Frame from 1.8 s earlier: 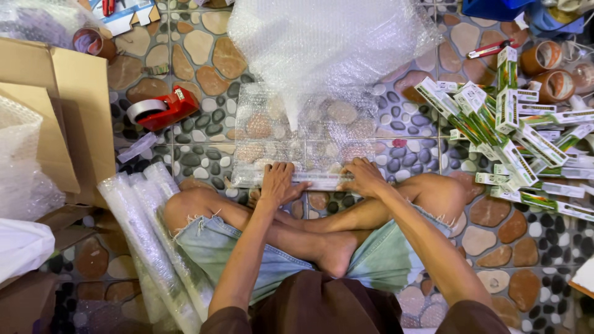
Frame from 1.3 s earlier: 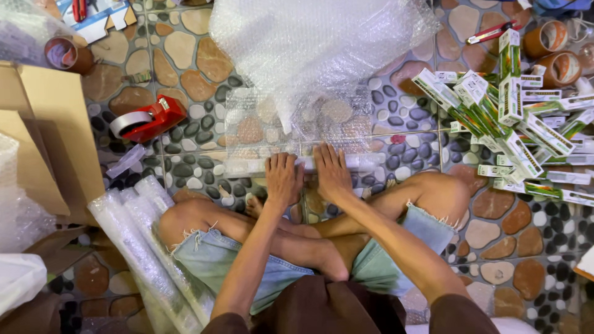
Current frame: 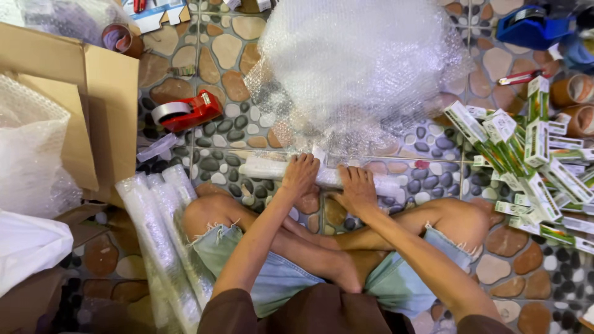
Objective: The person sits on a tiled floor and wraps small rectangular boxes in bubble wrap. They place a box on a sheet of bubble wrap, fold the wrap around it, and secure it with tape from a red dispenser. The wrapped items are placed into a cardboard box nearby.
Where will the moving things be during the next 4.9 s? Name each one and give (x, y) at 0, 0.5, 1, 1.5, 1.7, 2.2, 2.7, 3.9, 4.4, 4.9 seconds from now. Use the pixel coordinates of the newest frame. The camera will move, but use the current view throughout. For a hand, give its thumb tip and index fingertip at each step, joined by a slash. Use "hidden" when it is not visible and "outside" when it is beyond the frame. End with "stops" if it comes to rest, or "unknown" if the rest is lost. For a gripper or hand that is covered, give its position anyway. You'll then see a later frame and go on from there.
red tape dispenser: (189, 111) (189, 111) (189, 111) (189, 111) (189, 111) (235, 157) (311, 182) (315, 187) (318, 190) (312, 182)
long box rolled in bubble wrap: (323, 177) (257, 171) (197, 211) (214, 200) (222, 197) (217, 193) (275, 211) (245, 195) (250, 190) (178, 227)
loose bubble wrap piece: (343, 130) (343, 130) (334, 165) (394, 38) (329, 133) stops
left hand: (314, 189)/(314, 167) (248, 165)/(255, 153) (216, 227)/(217, 215) (228, 205)/(226, 192) (239, 202)/(230, 194) (236, 201)/(227, 193) (296, 228)/(279, 208) (268, 199)/(261, 197) (279, 195)/(265, 192) (221, 236)/(197, 226)
right hand: (329, 194)/(338, 169) (299, 183)/(288, 141) (309, 145)/(301, 136) (349, 13)/outside (207, 100)/(207, 76) (251, 179)/(257, 155) (334, 190)/(338, 189) (330, 189)/(331, 186) (346, 205)/(352, 204) (311, 208)/(318, 188)

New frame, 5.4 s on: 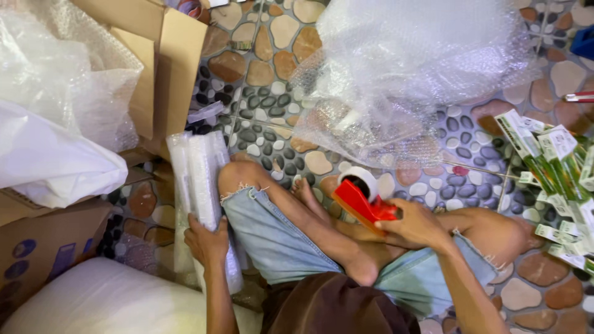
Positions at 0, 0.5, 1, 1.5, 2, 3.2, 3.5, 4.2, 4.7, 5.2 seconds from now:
red tape dispenser: (364, 200) (513, 158) (503, 160) stops
long box rolled in bubble wrap: (210, 209) (215, 194) stops
long green and white box: hidden hidden hidden (543, 148) (543, 148) (393, 163) (362, 160) (364, 158) (370, 159) (363, 158)
clear bubble wrap sheet: hidden (374, 128) (338, 133) (354, 144) (358, 148) (361, 145) (361, 151) (372, 132) (374, 124) (372, 124)
left hand: (223, 217)/(188, 213) (342, 161)/(346, 133) (310, 179)/(310, 176) (308, 159)/(318, 146) (319, 76)/(329, 73) (351, 195)/(357, 189) (346, 193)/(347, 192) (350, 172)/(354, 166) (318, 157)/(321, 151) (294, 134)/(291, 125)
right hand: (378, 221)/(386, 200) (499, 179)/(527, 178) (368, 139)/(381, 117) (393, 170)/(415, 151) (355, 190)/(367, 190) (405, 181)/(411, 163) (371, 174)/(373, 158) (392, 188)/(397, 174) (415, 166)/(421, 166) (411, 169)/(415, 165)

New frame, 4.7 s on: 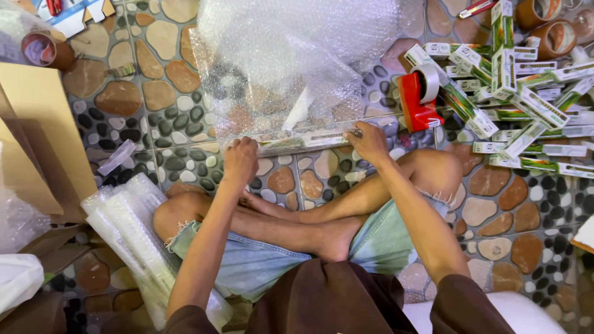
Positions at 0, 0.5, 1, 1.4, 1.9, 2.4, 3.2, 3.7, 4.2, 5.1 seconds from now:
red tape dispenser: (420, 99) (420, 99) (420, 99) (420, 99) (420, 99) (420, 99) (420, 99) (420, 99) (424, 97) (319, 122)
long green and white box: (302, 143) (294, 146) (291, 154) (292, 174) (289, 163) (288, 153) (286, 137) (273, 121) (275, 142) (279, 194)
clear bubble wrap sheet: (292, 107) (289, 108) (284, 116) (283, 131) (281, 125) (285, 125) (287, 124) (273, 119) (276, 142) (279, 194)
left hand: (253, 159)/(254, 151) (217, 146)/(210, 139) (295, 165)/(284, 150) (303, 180)/(285, 168) (301, 162)/(289, 156) (301, 168)/(292, 147) (303, 158)/(296, 130) (285, 119)/(285, 110) (274, 181)/(258, 163) (294, 188)/(283, 177)
right hand: (345, 135)/(351, 132) (343, 138)/(346, 133) (326, 158)/(327, 141) (326, 179)/(334, 165) (308, 176)/(306, 145) (355, 90)/(377, 59) (316, 144)/(299, 105) (301, 139)/(301, 111) (429, 110)/(443, 101) (345, 138)/(345, 135)

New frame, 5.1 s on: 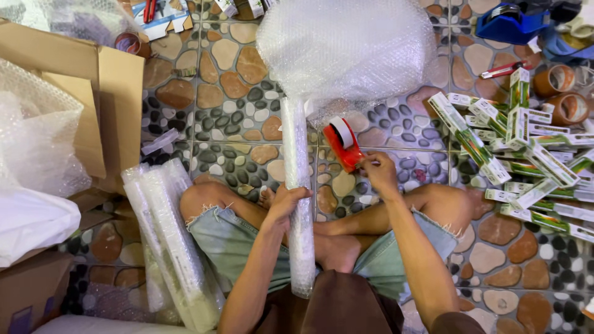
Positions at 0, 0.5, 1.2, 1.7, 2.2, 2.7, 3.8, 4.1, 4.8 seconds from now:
red tape dispenser: (343, 144) (343, 140) (348, 141) (417, 145) (438, 147) stops
long green and white box: (299, 197) (303, 188) (128, 206) (140, 253) stops
clear bubble wrap sheet: (299, 197) (303, 188) (128, 206) (140, 253) stops
long green and white box: (469, 138) (469, 138) (469, 138) (469, 138) (469, 138) (469, 138) (466, 139) (483, 138) (309, 161)
clear bubble wrap sheet: hidden hidden hidden hidden (323, 107) (306, 132) (323, 148) (303, 151) (308, 157)
left hand: (313, 194)/(304, 185) (319, 187)/(308, 172) (163, 218)/(138, 217) (152, 252)/(140, 263) (210, 189)/(193, 182) (259, 160)/(258, 158) (304, 180)/(298, 152) (291, 188)/(279, 161) (311, 190)/(310, 188)
right hand: (365, 161)/(365, 159) (338, 167)/(346, 170) (344, 162)/(367, 140) (423, 162)/(442, 140) (312, 140)/(315, 129) (346, 185)/(348, 182) (478, 167)/(490, 152) (507, 181)/(524, 172) (337, 168)/(333, 154)

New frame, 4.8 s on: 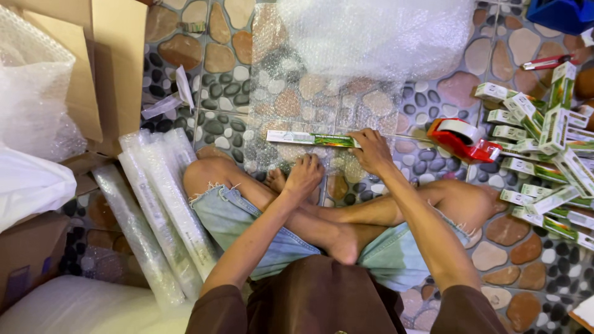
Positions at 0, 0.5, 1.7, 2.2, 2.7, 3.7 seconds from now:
long green and white box: (320, 139) (316, 142) (320, 142) (321, 141) (324, 164) (335, 122)
clear bubble wrap sheet: (320, 135) (317, 127) (323, 101) (325, 107) (331, 125) (338, 106)
left hand: (320, 170)/(318, 168) (317, 169)/(315, 166) (281, 144)/(280, 135) (323, 157)/(316, 133) (327, 163)/(315, 155) (339, 120)/(330, 101)
right hand: (350, 150)/(348, 135) (342, 176)/(347, 154) (344, 150)/(345, 146) (346, 152)/(351, 139) (350, 173)/(363, 162) (343, 134)/(350, 111)

